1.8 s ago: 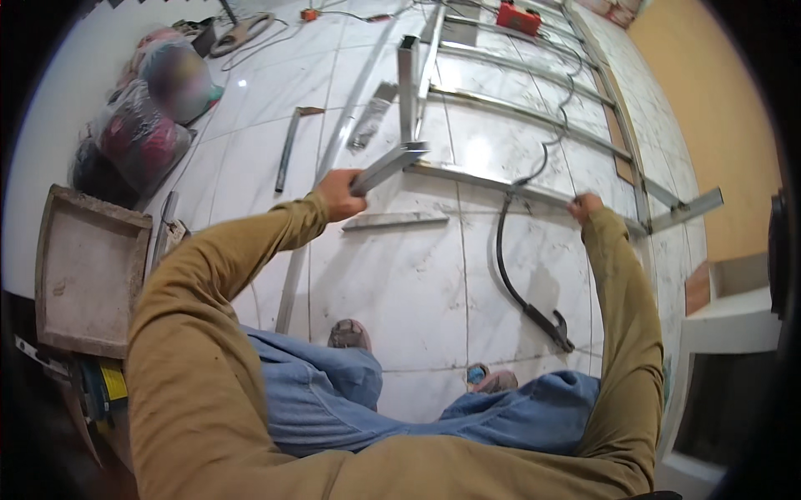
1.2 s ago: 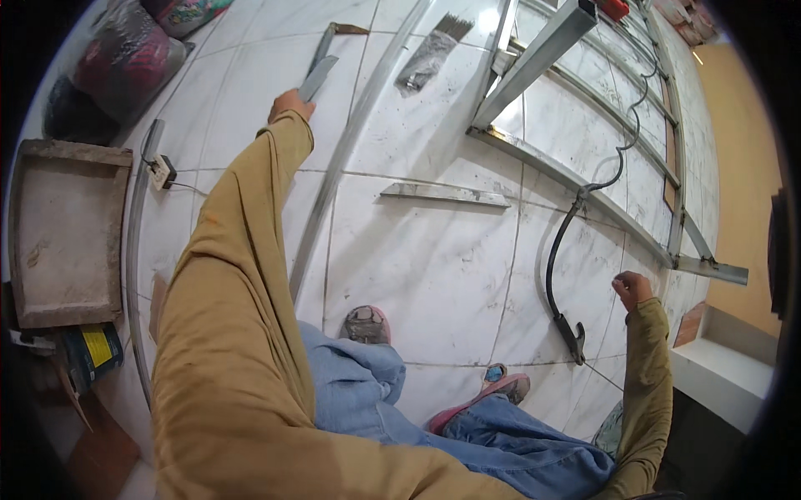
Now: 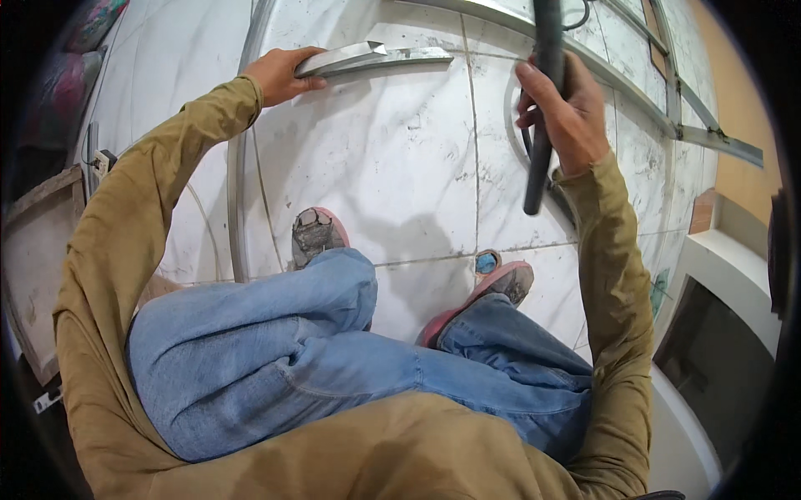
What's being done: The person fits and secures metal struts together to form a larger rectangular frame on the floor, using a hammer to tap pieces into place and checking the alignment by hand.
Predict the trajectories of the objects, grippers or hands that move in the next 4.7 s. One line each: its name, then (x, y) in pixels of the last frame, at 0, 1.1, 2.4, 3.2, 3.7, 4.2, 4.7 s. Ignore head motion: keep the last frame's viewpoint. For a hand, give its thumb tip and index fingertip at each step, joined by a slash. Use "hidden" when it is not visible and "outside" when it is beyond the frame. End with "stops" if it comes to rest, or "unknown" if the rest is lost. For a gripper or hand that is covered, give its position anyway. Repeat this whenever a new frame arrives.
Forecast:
blue-handled hammer: (547, 81) (430, 84) stops
left hand: (321, 87)/(322, 56) (301, 78)/(310, 68) (297, 82)/(309, 69) (297, 73)/(311, 67) stops
right hand: (526, 56)/(529, 70) (426, 97)/(439, 103) (426, 93)/(440, 103) (429, 93)/(443, 106) stops

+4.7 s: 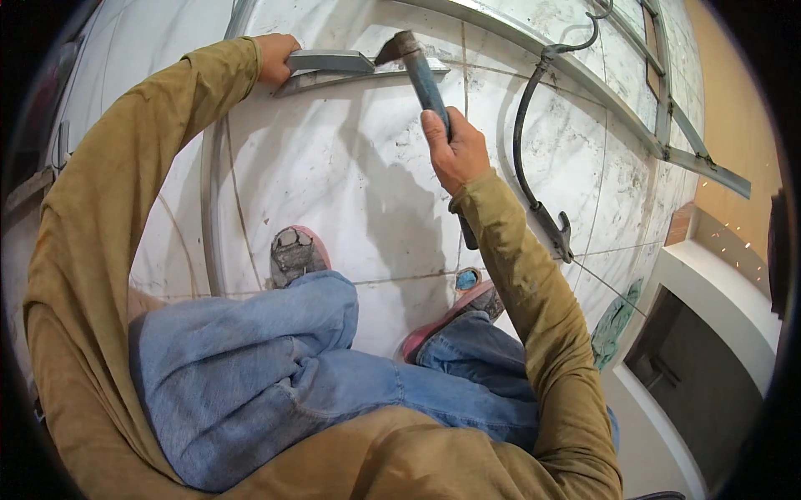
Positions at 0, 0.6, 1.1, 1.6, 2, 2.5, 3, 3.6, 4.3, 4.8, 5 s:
short angle-cut metal tube: (325, 61) (330, 62) (331, 63) (328, 64) (326, 64) (325, 65) (312, 69) (269, 51) outside outside outside
blue-handled hammer: (433, 107) (433, 95) (426, 100) (433, 109) (442, 104) (440, 105) (522, 106) (559, 310) (563, 302) (558, 311) (558, 311)
left hand: (280, 71)/(290, 67) (284, 72)/(296, 69) (284, 72)/(296, 68) (284, 74)/(291, 69) (281, 73)/(288, 71) (282, 74)/(289, 69) (276, 74)/(288, 68) (258, 75)/(252, 45) outside outside outside
right hand: (423, 115)/(433, 129) (425, 108)/(430, 121) (423, 112)/(429, 131) (433, 122)/(444, 135) (432, 119)/(439, 133) (432, 117)/(441, 132) (509, 118)/(516, 124) (521, 314)/(528, 313) (551, 290)/(555, 297) (550, 319)/(551, 319) (578, 295)/(579, 288)

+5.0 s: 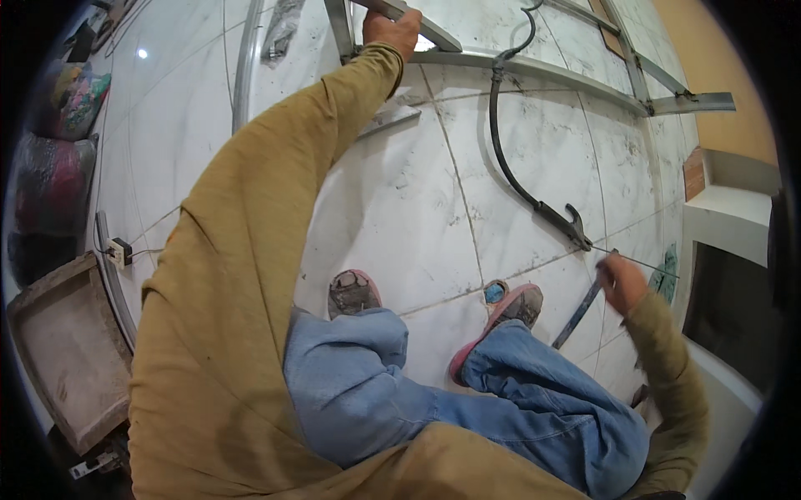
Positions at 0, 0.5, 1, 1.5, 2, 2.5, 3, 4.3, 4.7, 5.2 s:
short angle-cut metal tube: (411, 20) (392, 14) (392, 15) (398, 17) (419, 32) (438, 47) (417, 26) (397, 16) (386, 22) (382, 23)
left hand: (413, 11)/(404, 7) (411, 14)/(400, 13) (410, 14)/(404, 18) (422, 17)/(412, 23) (421, 18)/(397, 21) (427, 20)/(409, 25) (435, 29)/(419, 30) (431, 24)/(417, 31) (430, 25)/(403, 28) (408, 25)/(406, 31)
right hand: (601, 275)/(601, 268) (449, 55)/(449, 40) (442, 50)/(445, 42) (446, 51)/(451, 43) (488, 43)/(480, 28) (463, 54)/(460, 49) (464, 54)/(462, 48) (512, 170)/(510, 162) (494, 321)/(491, 323) (494, 314)/(490, 323)

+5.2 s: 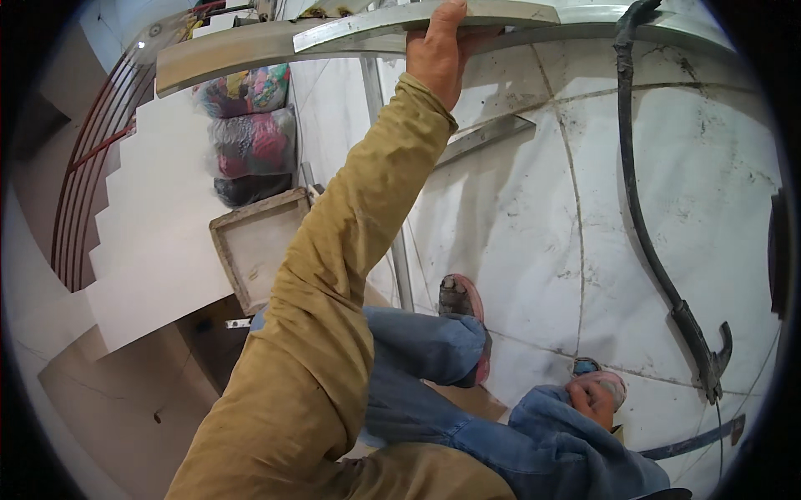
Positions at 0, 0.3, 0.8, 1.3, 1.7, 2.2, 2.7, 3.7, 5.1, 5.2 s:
short angle-cut metal tube: (423, 16) (421, 22) (419, 20) (425, 17) outside outside outside outside hidden hidden
left hand: (455, 6)/(476, 5) (455, 5)/(472, 3) (444, 14)/(459, 11) (451, 5)/(469, 7) outside outside outside outside (717, 172)/(714, 70) (439, 105)/(504, 50)
right hand: (576, 387)/(570, 391) (575, 388)/(569, 393) (571, 388)/(569, 390) (573, 382)/(568, 387) (599, 382)/(589, 384) (376, 382)/(379, 360) (499, 305)/(526, 285) (527, 276)/(555, 260) (713, 129)/(719, 84) (726, 153)/(736, 106)

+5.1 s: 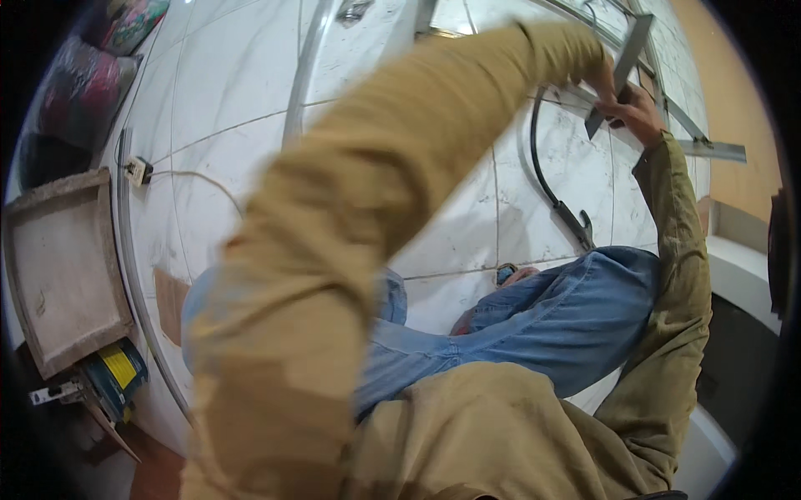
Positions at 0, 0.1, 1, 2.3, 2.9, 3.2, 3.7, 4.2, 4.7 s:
short angle-cut metal tube: (619, 75) (617, 75) (590, 92) (616, 103) (598, 120) (596, 124) (610, 139) (614, 139) (603, 134)
left hand: (615, 106)/(603, 90) (558, 61)/(543, 56) (397, 24)/(388, 20) outside/(369, 1) outside/(373, 1) outside (434, 15)/(433, 21) (415, 10)/(407, 17) outside
right hand: (603, 103)/(601, 95) (604, 111)/(604, 101) (597, 131)/(594, 113) (612, 141)/(608, 124) (608, 162)/(603, 146) (606, 169)/(601, 153) (617, 188)/(614, 172) (620, 196)/(615, 179) (617, 196)/(615, 178)

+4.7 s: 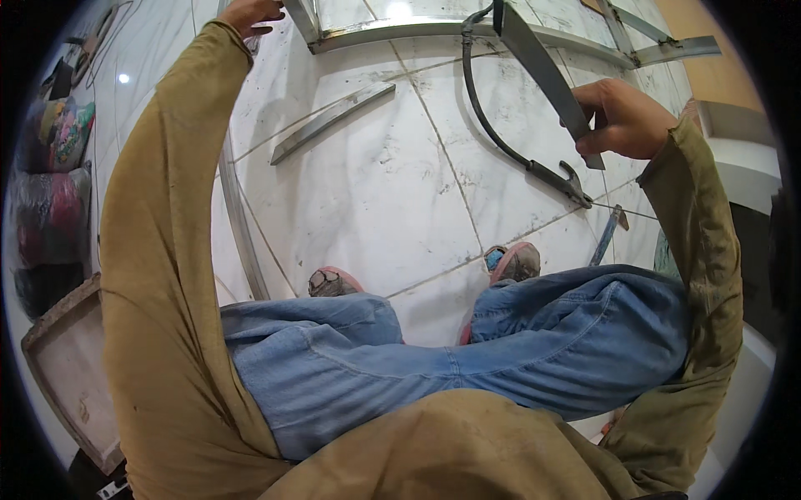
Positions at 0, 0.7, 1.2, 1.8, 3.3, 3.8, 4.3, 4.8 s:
short angle-cut metal tube: (548, 81) (533, 71) outside (392, 8) (382, 4) outside (335, 2) (336, 2)
left hand: (278, 2)/outside outside (303, 16)/(304, 14) outside outside outside outside/(331, 9) outside
right hand: (588, 151)/(579, 129) (561, 128)/(554, 110) (413, 1)/outside (395, 12)/(394, 5) (422, 16)/(415, 8) (425, 24)/(425, 19) (417, 24)/(411, 19) (417, 24)/(415, 22)

